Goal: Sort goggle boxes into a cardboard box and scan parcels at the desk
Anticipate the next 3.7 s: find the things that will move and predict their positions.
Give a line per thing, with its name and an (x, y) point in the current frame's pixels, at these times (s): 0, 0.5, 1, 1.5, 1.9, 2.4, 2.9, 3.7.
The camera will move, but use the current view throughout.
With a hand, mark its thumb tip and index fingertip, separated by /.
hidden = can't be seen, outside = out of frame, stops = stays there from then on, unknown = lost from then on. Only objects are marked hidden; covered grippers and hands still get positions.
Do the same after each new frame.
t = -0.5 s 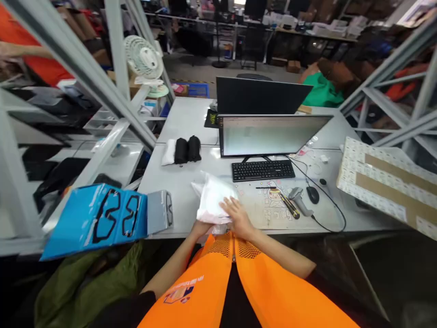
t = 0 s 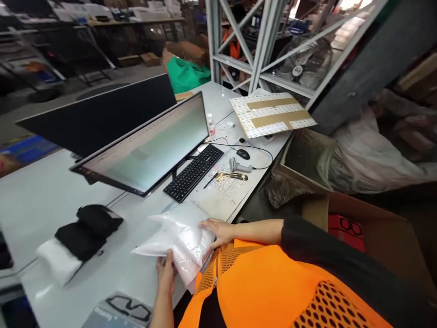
white parcel with teal label: (191, 223) (197, 216) (261, 195) (381, 222) (386, 228) (290, 181) (255, 193) (236, 188)
plain white parcel: (174, 244) (181, 238) (248, 209) (376, 223) (377, 224) (287, 193) (252, 211) (239, 207)
left hand: (169, 248)/(165, 251) (191, 240)/(193, 227) (249, 219)/(238, 208) (383, 228)/(362, 216) (399, 234)/(367, 214) (300, 201)/(276, 189) (261, 211)/(239, 208) (246, 205)/(226, 205)
right hand: (208, 251)/(199, 225) (196, 249)/(190, 217) (263, 225)/(261, 199) (387, 239)/(380, 225) (396, 238)/(384, 230) (303, 191)/(291, 177) (267, 199)/(251, 187) (247, 188)/(233, 182)

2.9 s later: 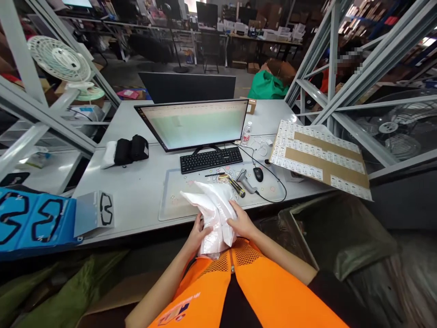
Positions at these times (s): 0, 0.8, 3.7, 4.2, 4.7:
white parcel with teal label: (224, 208) (213, 190) (142, 206) hidden hidden
plain white parcel: (207, 219) (203, 208) (121, 214) hidden hidden
blue goggle box: (12, 219) (12, 219) hidden outside hidden
blue goggle box: (49, 221) (49, 221) hidden outside hidden
gray goggle box: (96, 211) (96, 211) hidden outside hidden
left hand: (212, 224)/(205, 209) (206, 210)/(197, 197) unknown
right hand: (228, 221)/(228, 200) (221, 198)/(218, 185) unknown

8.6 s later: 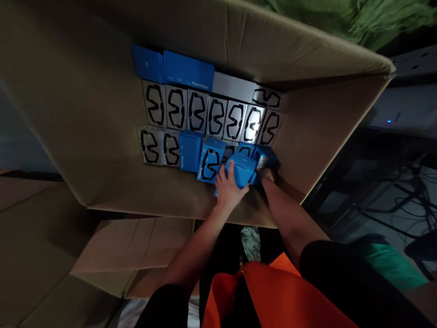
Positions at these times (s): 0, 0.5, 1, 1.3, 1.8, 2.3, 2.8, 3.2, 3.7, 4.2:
blue goggle box: (240, 171) (248, 162) (243, 172) stops
blue goggle box: (210, 162) (210, 162) (212, 158) (214, 150) (215, 119) (215, 117) (214, 118) (214, 121) (214, 122) (209, 123)
left hand: (245, 184)/(228, 161) (250, 169)/(241, 153) (218, 172)/(199, 156) (219, 168)/(198, 146) (222, 135)/(205, 116) (222, 133)/(204, 117) (220, 139)/(203, 123) (220, 140)/(205, 125) (220, 140)/(205, 127) (218, 141)/(201, 127)

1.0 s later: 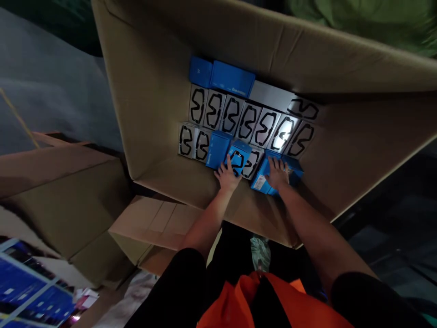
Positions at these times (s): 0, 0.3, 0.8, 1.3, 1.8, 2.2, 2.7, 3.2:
blue goggle box: (238, 159) (241, 151) (247, 123) (247, 121) (246, 121) (245, 124) (245, 126) (241, 126)
left hand: (240, 174)/(226, 154) (243, 169)/(228, 145) (251, 139)/(239, 119) (251, 137)/(237, 120) (248, 142)/(236, 125) (248, 143)/(237, 127) (248, 143)/(236, 128) (245, 143)/(232, 129)
right hand: (265, 173)/(269, 155) (265, 173)/(270, 156) (265, 172)/(269, 156) (265, 172)/(269, 156) (265, 159)/(268, 150) (283, 107)/(286, 106) (276, 105)/(279, 101) unknown

